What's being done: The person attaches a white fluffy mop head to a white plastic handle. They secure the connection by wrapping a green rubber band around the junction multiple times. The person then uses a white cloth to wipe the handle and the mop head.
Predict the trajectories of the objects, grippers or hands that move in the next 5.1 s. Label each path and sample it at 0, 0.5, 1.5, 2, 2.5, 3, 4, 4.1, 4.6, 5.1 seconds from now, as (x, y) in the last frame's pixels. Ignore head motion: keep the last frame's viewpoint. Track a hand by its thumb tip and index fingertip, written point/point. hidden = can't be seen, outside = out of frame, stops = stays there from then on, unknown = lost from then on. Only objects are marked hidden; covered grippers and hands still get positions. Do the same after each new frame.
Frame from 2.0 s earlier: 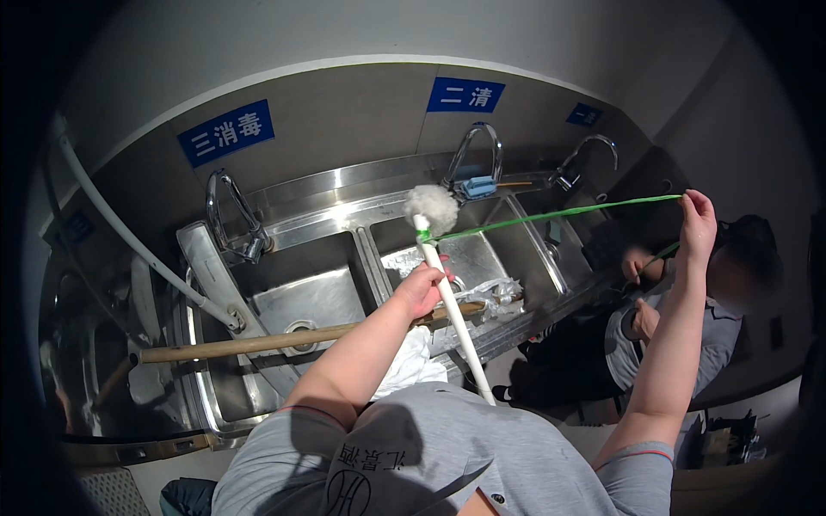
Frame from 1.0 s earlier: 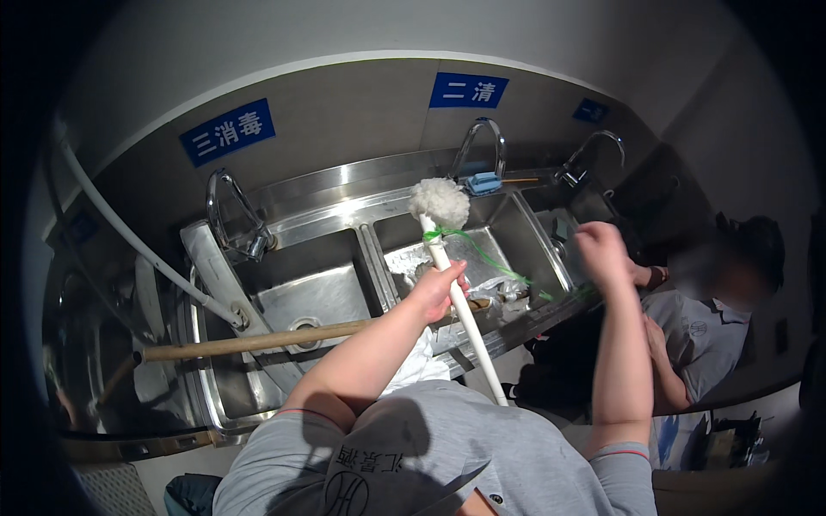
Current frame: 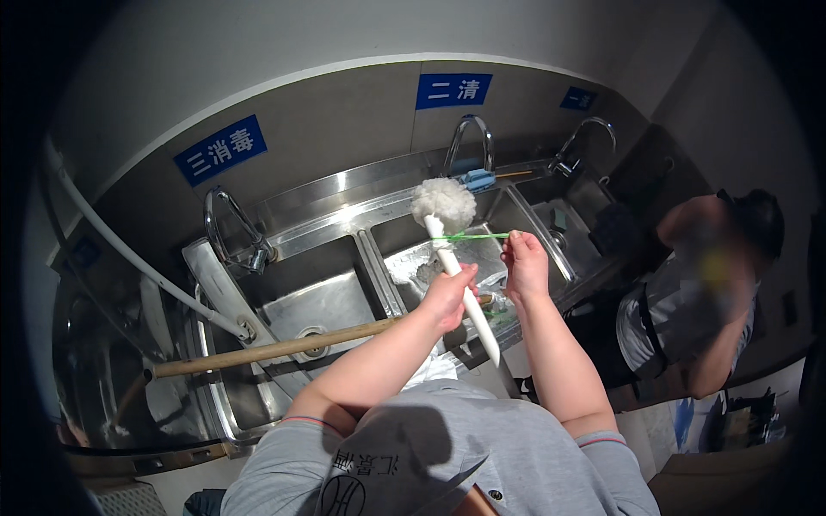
white fluffy-headed brush with white handle: (454, 270) (466, 274) (467, 281) (474, 285) (482, 292) (469, 289) (446, 289) (453, 290) (444, 292) (441, 289)
green plastic ribbon: (480, 236) (447, 252) (457, 260) (459, 265) (464, 273) (451, 272) (458, 280) (434, 285) (533, 233) (484, 278)
left hand: (476, 266)/(470, 270) (487, 278)/(492, 278) (493, 294)/(491, 295) (496, 288)/(499, 283) (502, 293)/(508, 290) (490, 288)/(488, 291) (457, 271)/(458, 283) (466, 275)/(468, 282) (459, 292)/(453, 282) (454, 286)/(457, 282)
right hand: (512, 233)/(509, 234) (468, 253)/(460, 243) (475, 263)/(472, 254) (467, 268)/(470, 263) (490, 279)/(483, 264) (475, 256)/(468, 248) (496, 235)/(488, 230) (469, 283)/(455, 267) (576, 218)/(575, 219) (490, 276)/(495, 256)

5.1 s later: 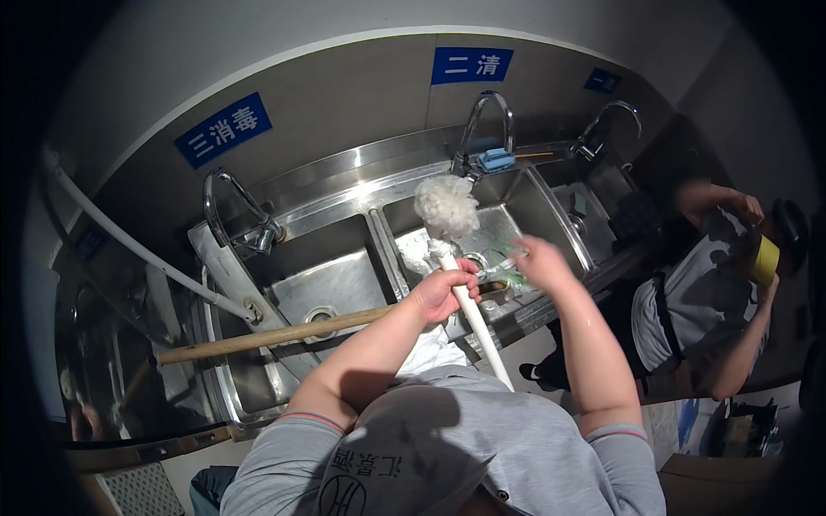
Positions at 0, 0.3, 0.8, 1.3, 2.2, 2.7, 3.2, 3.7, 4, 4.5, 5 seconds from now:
white fluffy-headed brush with white handle: (457, 276) (469, 271) (441, 231) (462, 253) (475, 253) (487, 244) (484, 247) (481, 257) (480, 258) (484, 257) (491, 260)
white cloth strip: (443, 246) (433, 225) (416, 186) (449, 215) (467, 241) (482, 230) (480, 236) (472, 244) (468, 256) (476, 247) (482, 252)
left hand: (471, 274)/(474, 270) (465, 234)/(471, 228) (423, 165)/(429, 160) (448, 212)/(452, 211) (447, 244)/(451, 249) (410, 269)/(406, 261) (476, 246)/(476, 236) (459, 245)/(463, 242) (468, 250)/(475, 253) (465, 241)/(472, 245) (481, 277)/(480, 273)
right hand: (509, 264)/(515, 243) (483, 340)/(490, 331) (492, 363)/(502, 356) (489, 348)/(493, 342) (485, 232)/(479, 237) (500, 223)/(492, 228) (492, 229)/(484, 234) (488, 238)/(478, 242) (485, 242)/(475, 245) (486, 240)/(477, 245) (498, 236)/(488, 240)

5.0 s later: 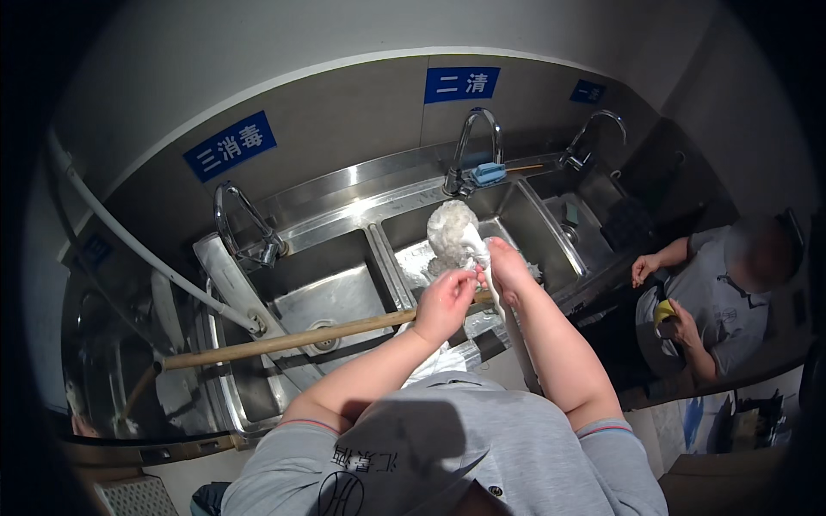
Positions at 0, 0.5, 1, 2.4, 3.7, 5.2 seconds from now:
white fluffy-headed brush with white handle: (483, 264) (480, 266) (479, 266) (478, 265) (478, 265) (464, 281)
white cloth strip: (474, 257) (474, 256) (473, 255) (467, 252) (500, 294) (442, 296)
left hand: (473, 279)/(473, 275) (466, 261)/(466, 257) (466, 262)/(463, 259) (455, 262)/(454, 259) (470, 265)/(475, 272) (455, 249)/(461, 256)
right hand: (488, 242)/(479, 246) (481, 248)/(473, 252) (480, 246)/(471, 252) (479, 246)/(471, 252) (487, 245)/(477, 241) (466, 293)/(467, 273)

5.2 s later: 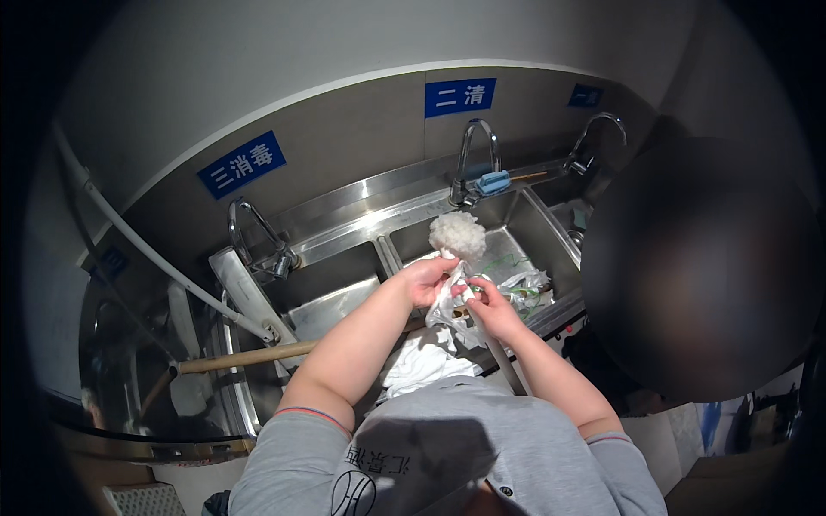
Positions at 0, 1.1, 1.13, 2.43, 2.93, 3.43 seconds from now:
white fluffy-headed brush with white handle: (467, 289) (478, 297) (477, 297) (489, 295) (492, 283) (484, 281)
white cloth strip: (447, 304) (471, 289) (470, 287) (482, 282) (469, 305) (489, 293)
left hand: (457, 258)/(463, 265) (471, 272)/(477, 279) (471, 270)/(476, 277) (480, 262)/(490, 275) (481, 256)/(479, 271) (484, 269)/(484, 271)
right hand: (470, 301)/(470, 281) (484, 297)/(476, 314) (486, 296)/(475, 314) (506, 299)/(500, 316) (493, 310)/(499, 296) (506, 280)/(505, 279)

